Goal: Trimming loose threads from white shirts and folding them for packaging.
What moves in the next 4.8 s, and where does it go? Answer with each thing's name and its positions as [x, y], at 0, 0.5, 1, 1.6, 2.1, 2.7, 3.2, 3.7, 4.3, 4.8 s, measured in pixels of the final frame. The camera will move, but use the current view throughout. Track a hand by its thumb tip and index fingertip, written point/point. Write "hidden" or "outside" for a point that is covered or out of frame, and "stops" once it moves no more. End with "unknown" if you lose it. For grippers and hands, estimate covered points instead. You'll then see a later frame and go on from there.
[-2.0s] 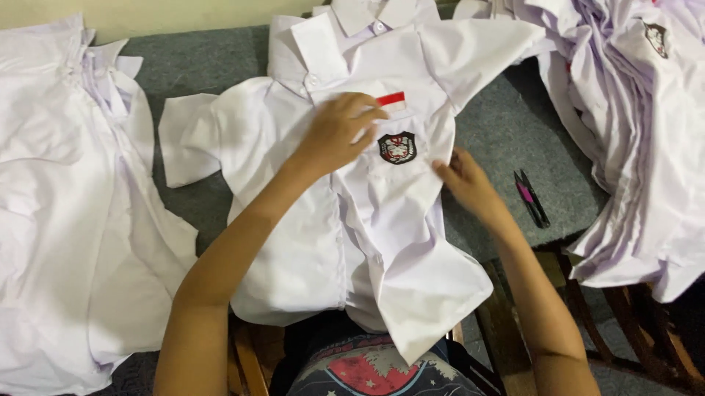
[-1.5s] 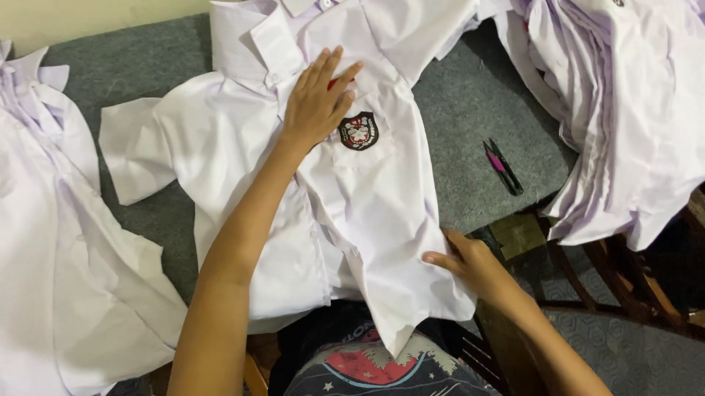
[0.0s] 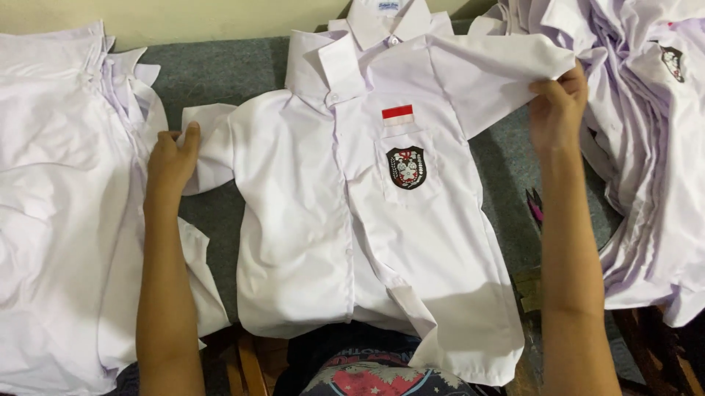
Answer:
white short-sleeved shirt with flag patch and pocket crest: [355, 189] [351, 190] [357, 184] [358, 192] [356, 193] [344, 200] stops
left hand: [196, 126]/[175, 134] [136, 100]/[155, 102] [149, 147]/[122, 86] [241, 130]/[241, 107] [360, 65]/[344, 25] [315, 42]/[325, 62] [299, 52]/[300, 62] [304, 42]/[307, 64] [298, 68]/[296, 83] [300, 80]/[304, 86]
right hand: [530, 87]/[543, 67] [531, 62]/[524, 67] [578, 64]/[586, 38] [497, 152]/[499, 147] [363, 275]/[377, 270] [374, 83]/[376, 90] [382, 63]/[365, 54] [354, 51]/[394, 52] [371, 66]/[388, 67] [376, 64]/[377, 75]

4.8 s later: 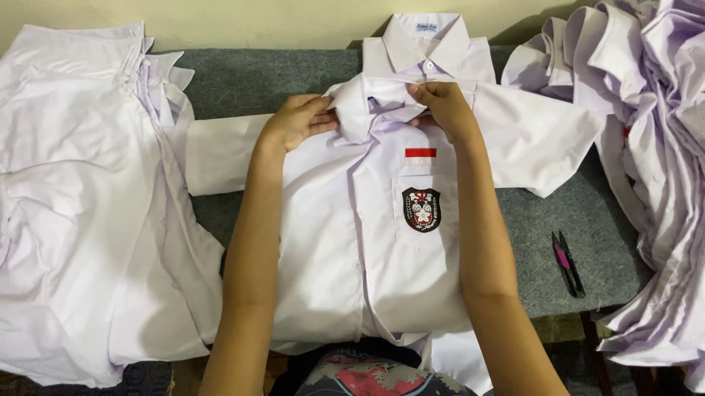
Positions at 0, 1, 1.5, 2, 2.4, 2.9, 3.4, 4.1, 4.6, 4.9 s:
left hand: [333, 97]/[335, 102] [399, 78]/[374, 86] [388, 84]/[375, 85] [388, 68]/[389, 74] [384, 54]/[366, 72] [379, 68]/[363, 76] [354, 56]/[372, 54] [350, 84]/[336, 107] [359, 134]/[352, 135] [358, 95]/[368, 84]
right hand: [411, 87]/[411, 97] [412, 103]/[427, 110] [402, 97]/[403, 110] [413, 87]/[426, 107] [408, 89]/[404, 97] [405, 125]/[390, 113] [388, 91]/[393, 73] [400, 100]/[381, 65] [414, 84]/[390, 59] [422, 76]/[407, 60]

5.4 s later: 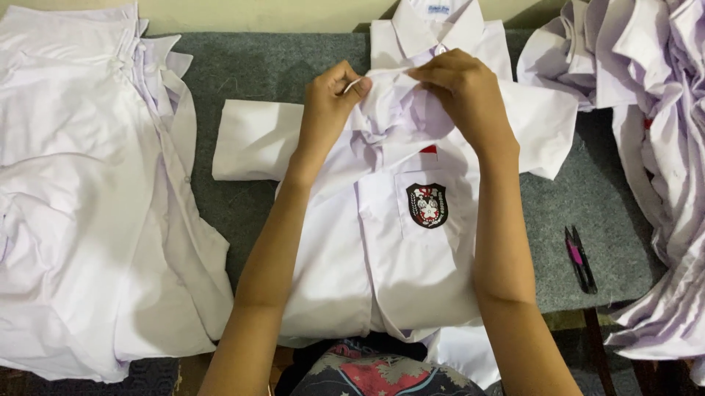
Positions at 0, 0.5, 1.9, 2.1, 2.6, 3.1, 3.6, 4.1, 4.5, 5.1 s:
left hand: [371, 78]/[354, 97] [372, 110]/[382, 99] [385, 133]/[401, 97] [384, 118]/[365, 122] [372, 94]/[373, 94] [350, 94]/[359, 68] [381, 103]/[393, 81] [350, 94]/[362, 96] [382, 125]/[393, 99] [369, 96]/[369, 105]
right hand: [427, 84]/[410, 72] [459, 72]/[435, 61] [412, 73]/[411, 82] [410, 69]/[406, 76] [380, 113]/[374, 112] [425, 85]/[413, 64] [426, 100]/[407, 85] [403, 120]/[403, 109] [395, 126]/[401, 105] [407, 127]/[402, 124]

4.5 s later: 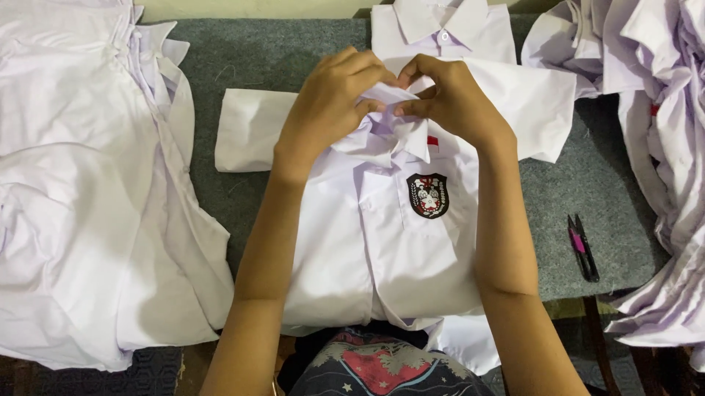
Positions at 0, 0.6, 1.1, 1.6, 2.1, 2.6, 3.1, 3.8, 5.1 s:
left hand: [384, 111]/[395, 84] [370, 80]/[370, 90] [353, 64]/[363, 77] [360, 54]/[366, 71] [371, 67]/[369, 77] [394, 89]/[396, 95] [369, 78]/[370, 62] [350, 101]/[360, 63] [294, 112]/[277, 113]
right hand: [397, 112]/[403, 89] [409, 113]/[403, 110] [411, 80]/[404, 94] [415, 97]/[421, 104] [411, 112]/[420, 101] [398, 129]/[410, 73] [442, 123]/[408, 69] [435, 44]/[424, 31] [478, 82]/[478, 83]

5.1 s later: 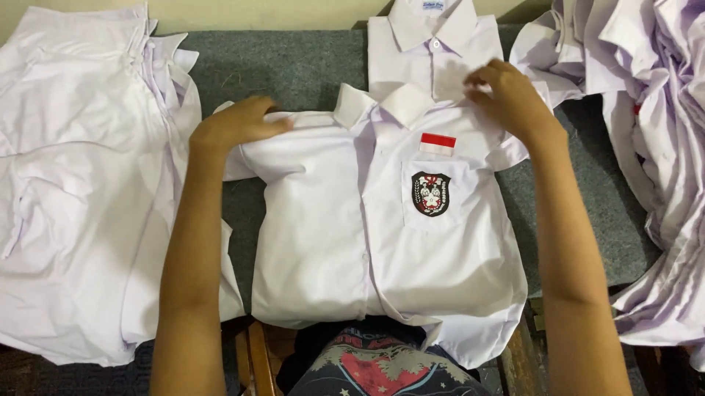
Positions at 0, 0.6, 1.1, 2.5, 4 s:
left hand: [294, 115]/[278, 118] [355, 75]/[360, 60] [358, 74]/[350, 86] [344, 60]/[333, 87] [336, 60]/[330, 89]
right hand: [466, 87]/[466, 88] [403, 77]/[426, 34] [396, 87]/[407, 75] [406, 63]/[422, 61] [362, 99]/[370, 111]

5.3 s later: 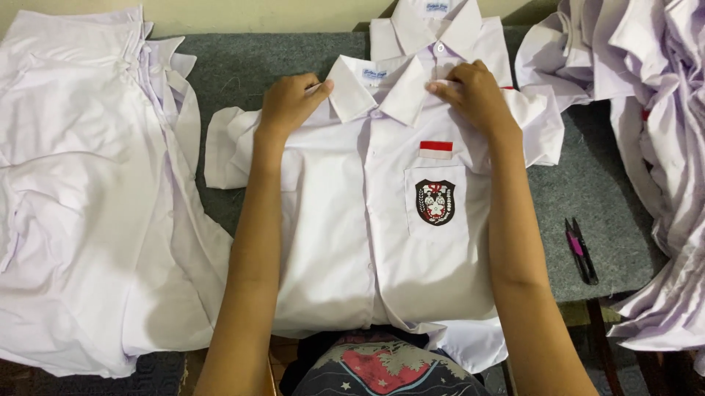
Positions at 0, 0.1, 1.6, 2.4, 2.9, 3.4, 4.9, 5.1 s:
left hand: [331, 78]/[309, 99] [325, 65]/[313, 84] [485, 80]/[475, 68] [476, 70]/[468, 71] [478, 72]/[463, 78] [490, 102]/[508, 84] [251, 130]/[253, 99] [298, 160]/[309, 128]
right hand: [433, 84]/[450, 89] [446, 80]/[482, 89] [604, 134]/[577, 121] [592, 154]/[607, 134] [477, 128]/[490, 93] [512, 152]/[529, 118] [277, 87]/[266, 81] [275, 97]/[264, 84]

